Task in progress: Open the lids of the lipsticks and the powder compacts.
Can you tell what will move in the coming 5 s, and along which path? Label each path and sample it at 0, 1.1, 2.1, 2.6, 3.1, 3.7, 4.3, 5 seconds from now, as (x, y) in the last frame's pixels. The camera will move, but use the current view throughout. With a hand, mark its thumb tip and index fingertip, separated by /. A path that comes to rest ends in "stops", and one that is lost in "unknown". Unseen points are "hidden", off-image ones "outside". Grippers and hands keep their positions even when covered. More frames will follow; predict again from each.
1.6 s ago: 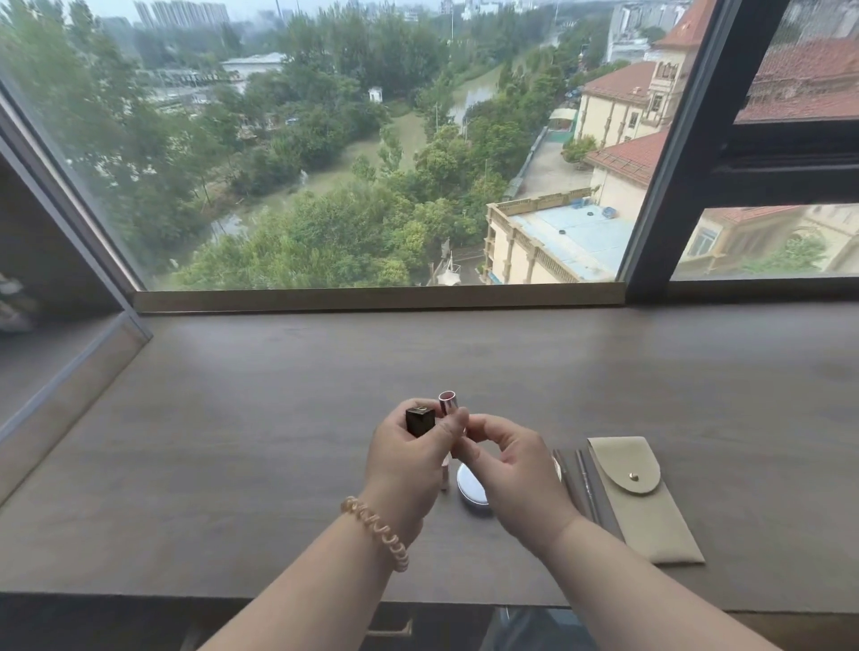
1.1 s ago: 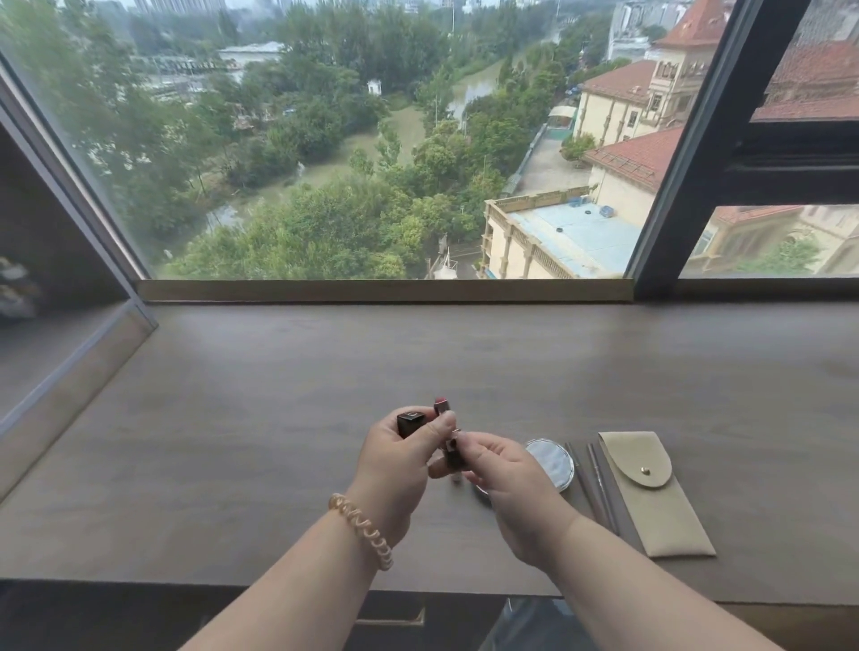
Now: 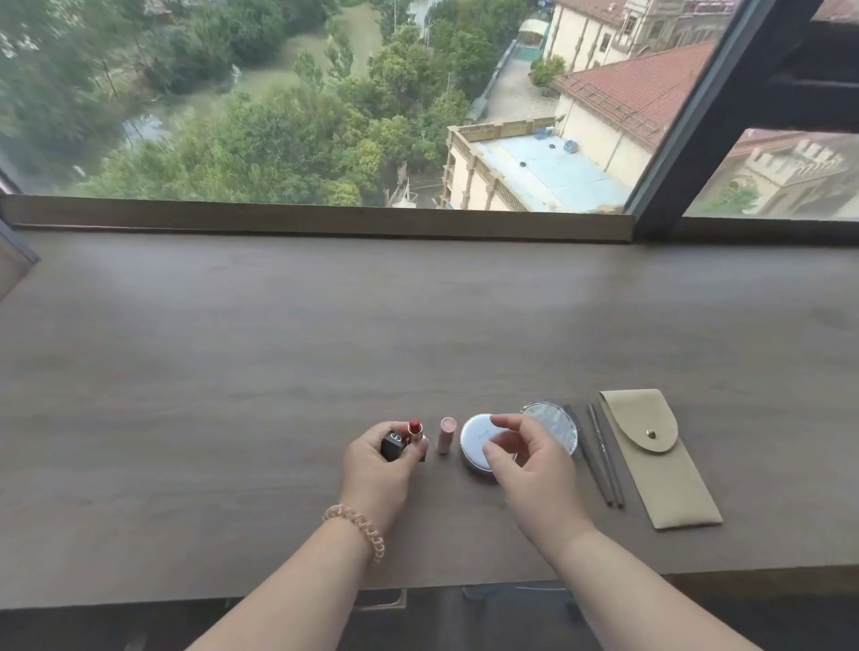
pink lip gloss tube: (446, 436) (474, 416) (447, 390) (467, 422) (459, 418) (471, 439) (420, 424) (427, 472)
lip gloss cap with applicator: hidden (457, 429) (490, 402) (519, 427) (516, 416) (510, 437) (548, 400) (438, 440)
left hand: (428, 440)/(421, 434) (389, 460)/(387, 445) (505, 406)/(462, 389) (514, 395)/(473, 446) (486, 384)/(492, 424) (466, 399)/(491, 436) (426, 430)/(435, 431) (430, 470)/(426, 469)
right hand: (485, 444)/(485, 422) (462, 423)/(471, 422) (492, 394)/(480, 420) (525, 373)/(467, 426) (496, 425)/(492, 412) (497, 443)/(511, 431) (528, 411)/(532, 402) (434, 441)/(432, 433)

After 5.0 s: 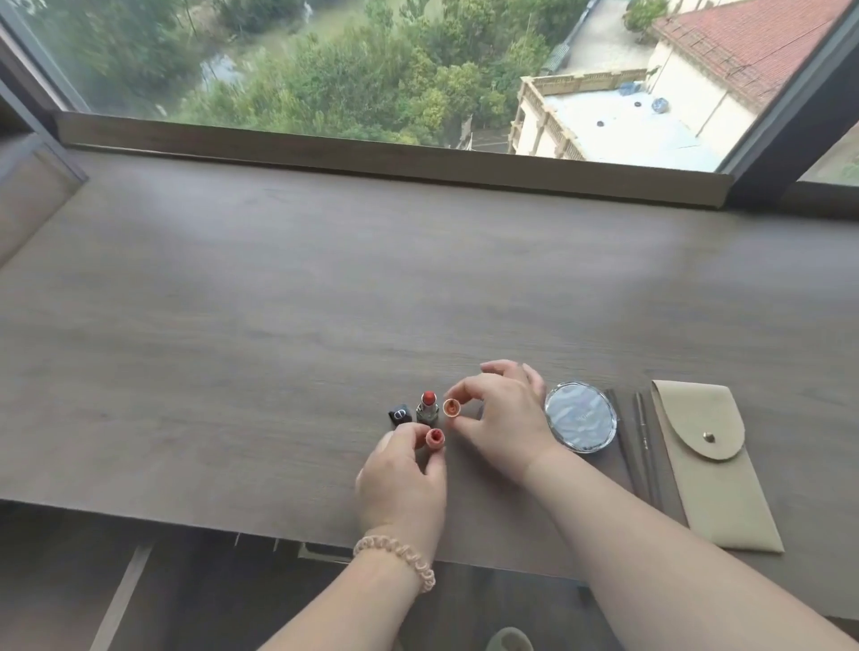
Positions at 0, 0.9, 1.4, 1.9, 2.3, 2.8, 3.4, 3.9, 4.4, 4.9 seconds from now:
matte silver powder compact: hidden (508, 420) (587, 373) (632, 378) (579, 370) (585, 379) (614, 422) (607, 430) (542, 448) (511, 445)
left hand: (439, 439)/(435, 438) (456, 442)/(438, 421) (565, 419)/(524, 350) (709, 402)/(677, 361) (657, 409)/(642, 366) (694, 446)/(655, 391) (668, 471)/(669, 422) (608, 469)/(619, 456) (538, 477)/(541, 470) (509, 467)/(507, 460)
right hand: (449, 409)/(447, 400) (497, 452)/(498, 382) (590, 405)/(580, 344) (687, 420)/(632, 358) (609, 393)/(570, 330) (613, 398)/(575, 332) (655, 430)/(635, 366) (662, 339)/(631, 368) (585, 367)/(573, 376) (578, 453)/(576, 379)

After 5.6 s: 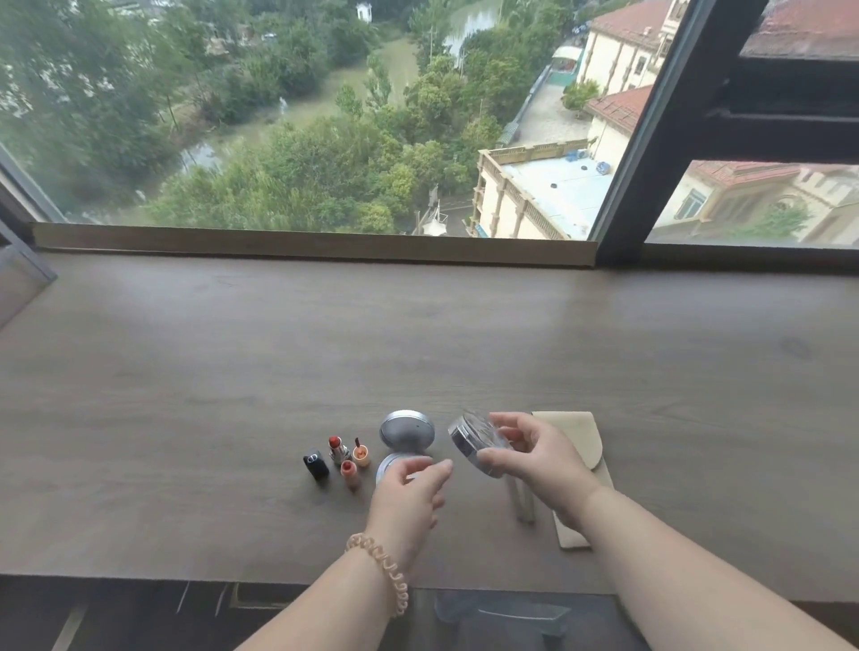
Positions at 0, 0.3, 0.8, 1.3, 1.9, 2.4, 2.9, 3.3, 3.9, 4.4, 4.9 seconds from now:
shiny compact with pearly lid: (479, 443) (457, 439) (413, 474) (473, 471) (559, 485) (472, 492) (470, 494) (468, 491) (464, 487) (470, 482) (471, 483)
brown eyebrow pencil: (528, 502) (528, 502) (528, 502) (528, 502) (528, 502) (528, 502) (528, 502) (528, 502) (528, 502) (528, 502) (511, 462)
left hand: (452, 462)/(438, 459) (478, 455)/(465, 416) (434, 494)/(466, 458) (456, 437)/(516, 465) (585, 490)/(561, 453) (475, 501)/(480, 472) (473, 531)/(461, 501) (470, 514)/(451, 499) (464, 503)/(441, 498) (490, 494)/(478, 500) (463, 511)/(457, 520)
right hand: (475, 461)/(484, 419) (471, 454)/(473, 417) (432, 487)/(448, 429) (476, 498)/(475, 420) (546, 495)/(522, 441) (484, 433)/(473, 457) (481, 413)/(485, 438) (474, 414)/(476, 429) (479, 410)/(479, 417) (516, 480)/(543, 488) (508, 482)/(529, 483)

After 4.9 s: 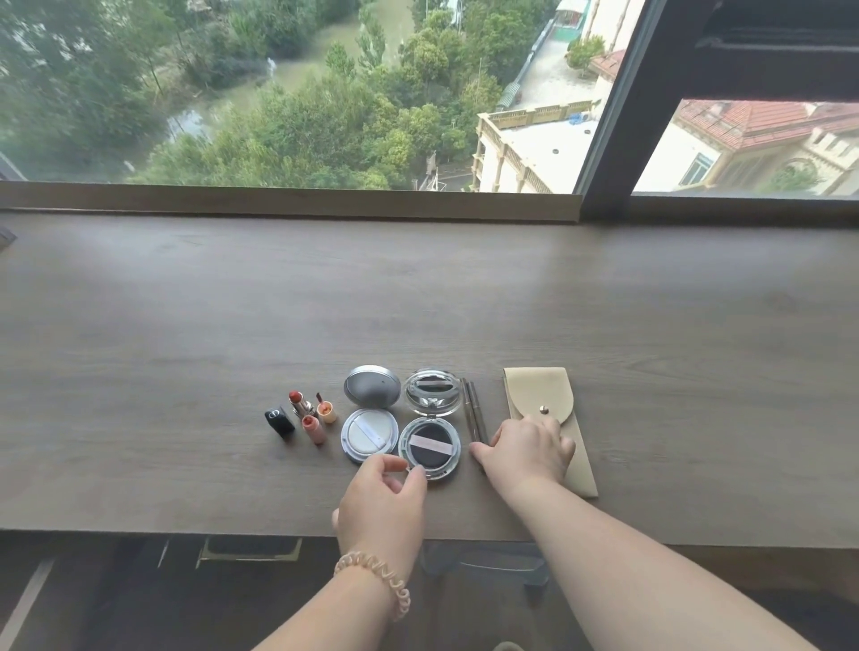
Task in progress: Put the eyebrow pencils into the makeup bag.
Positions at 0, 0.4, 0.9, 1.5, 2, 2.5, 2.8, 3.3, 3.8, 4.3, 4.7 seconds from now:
brown eyebrow pencil: (478, 416) (497, 402) (554, 373) (631, 384) (706, 322) (503, 411) (499, 410) (500, 429) stops
brown eyebrow pencil: (468, 412) (468, 412) (468, 412) (468, 412) (468, 412) (468, 412) (468, 412) (488, 397) (561, 392) (575, 354) (600, 348)
brown pencil cap: hidden hidden hidden hidden hidden hidden hidden (463, 442) (488, 451) (513, 459) (513, 459)
left hand: (420, 462)/(413, 470) (425, 437)/(422, 428) (530, 384)/(526, 377) (618, 406)/(587, 448) (463, 447)/(481, 492) (465, 429)/(466, 455) (451, 443)/(465, 455) (481, 455)/(470, 445) (518, 444)/(491, 439) (534, 383)/(518, 301) (551, 387)/(534, 389)
right hand: (475, 436)/(497, 437) (511, 419)/(521, 431) (580, 363)/(588, 361) (639, 345)/(638, 373) (708, 307)/(700, 318) (491, 463)/(491, 405) (480, 469)/(492, 426) (493, 420)/(506, 431) (567, 433)/(580, 447) (601, 396)/(613, 394) (607, 327)/(607, 326)

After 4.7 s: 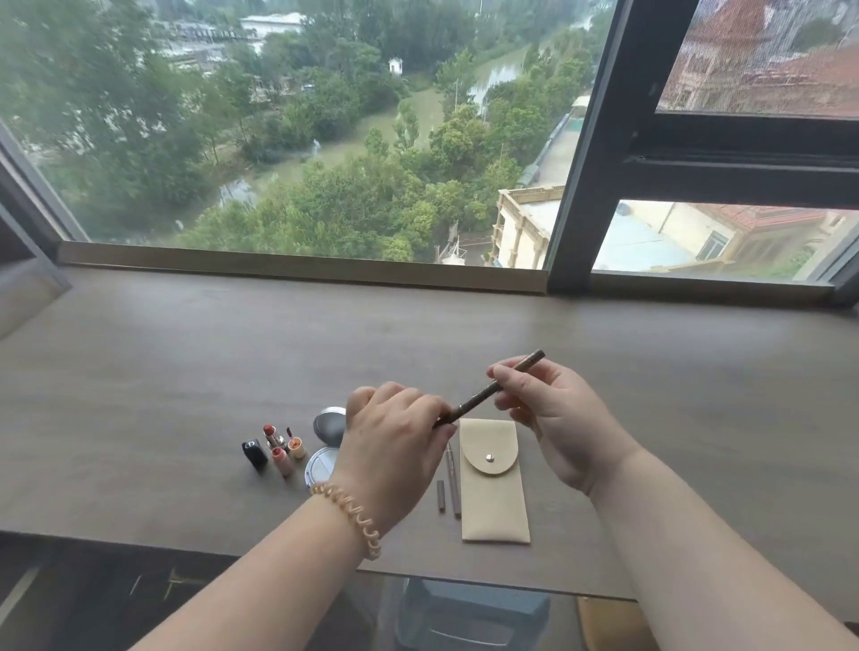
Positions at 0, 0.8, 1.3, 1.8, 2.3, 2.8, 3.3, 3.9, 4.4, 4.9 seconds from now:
brown eyebrow pencil: (454, 483) (454, 483) (454, 483) (446, 460) (429, 463) (430, 472) stops
brown eyebrow pencil: (486, 393) (715, 393) (463, 475) (451, 457) (451, 466) stops
brown pencil cap: hidden (367, 453) (424, 479) (420, 485) (416, 491) (412, 497) stops
beige makeup pouch: (493, 481) (493, 481) (493, 481) (493, 481) (493, 481) (491, 478) (500, 463) (553, 459) (572, 459) (546, 481)
bunch of metallic makeup brushes: hidden hidden hidden hidden hidden hidden hidden hidden (614, 391) (630, 432)
left hand: (450, 423)/(444, 426) (369, 448)/(368, 469) (431, 475)/(421, 453) (440, 485)/(431, 469) (444, 498)/(436, 480) (492, 552)/(491, 541) (502, 481)/(481, 432) (572, 461)/(592, 440) (611, 469)/(605, 446) (588, 533)/(581, 492)
right hand: (490, 377)/(492, 377) (710, 373)/(693, 384) (447, 521)/(453, 455) (437, 511)/(439, 448) (445, 527)/(457, 484) (486, 471)/(495, 437) (515, 440)/(519, 456) (579, 432)/(557, 413) (652, 327)/(652, 373) (639, 319)/(639, 313)

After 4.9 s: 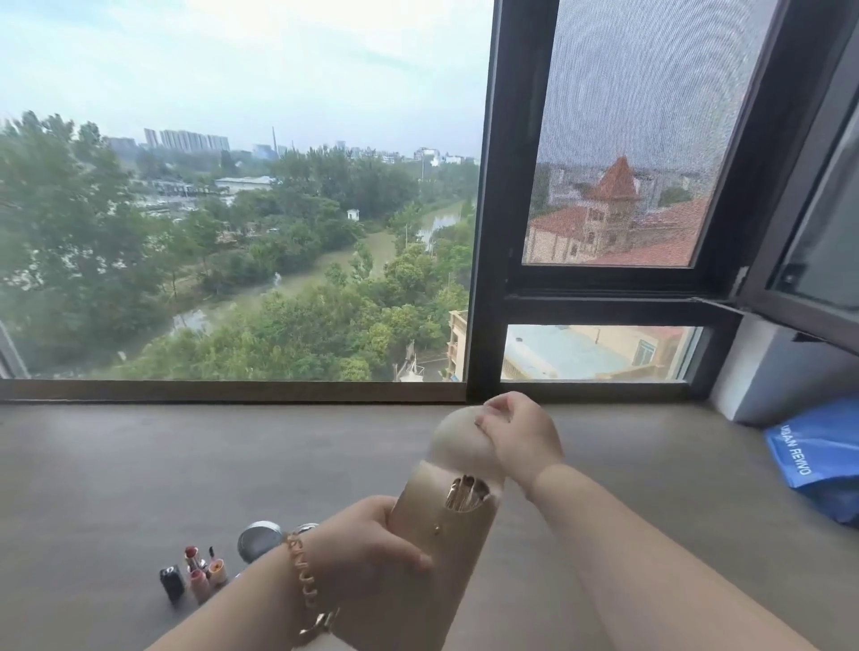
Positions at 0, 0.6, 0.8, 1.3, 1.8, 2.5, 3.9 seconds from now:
beige makeup pouch: (427, 553) (385, 546) (376, 540) (358, 562) (362, 566) (405, 616) (418, 594)
bunch of metallic makeup brushes: (466, 493) (424, 480) (416, 479) (408, 492) (401, 498) (412, 531) (419, 539)
left hand: (431, 573)/(440, 549) (390, 549)/(401, 529) (381, 545)/(395, 525) (369, 560)/(379, 549) (376, 571)/(388, 546) (416, 610)/(414, 593) (414, 626)/(408, 596)
right hand: (480, 411)/(482, 407) (455, 468)/(425, 472) (432, 479)/(419, 476) (380, 504)/(399, 497) (389, 485)/(395, 478) (427, 557)/(431, 550) (436, 623)/(421, 579)

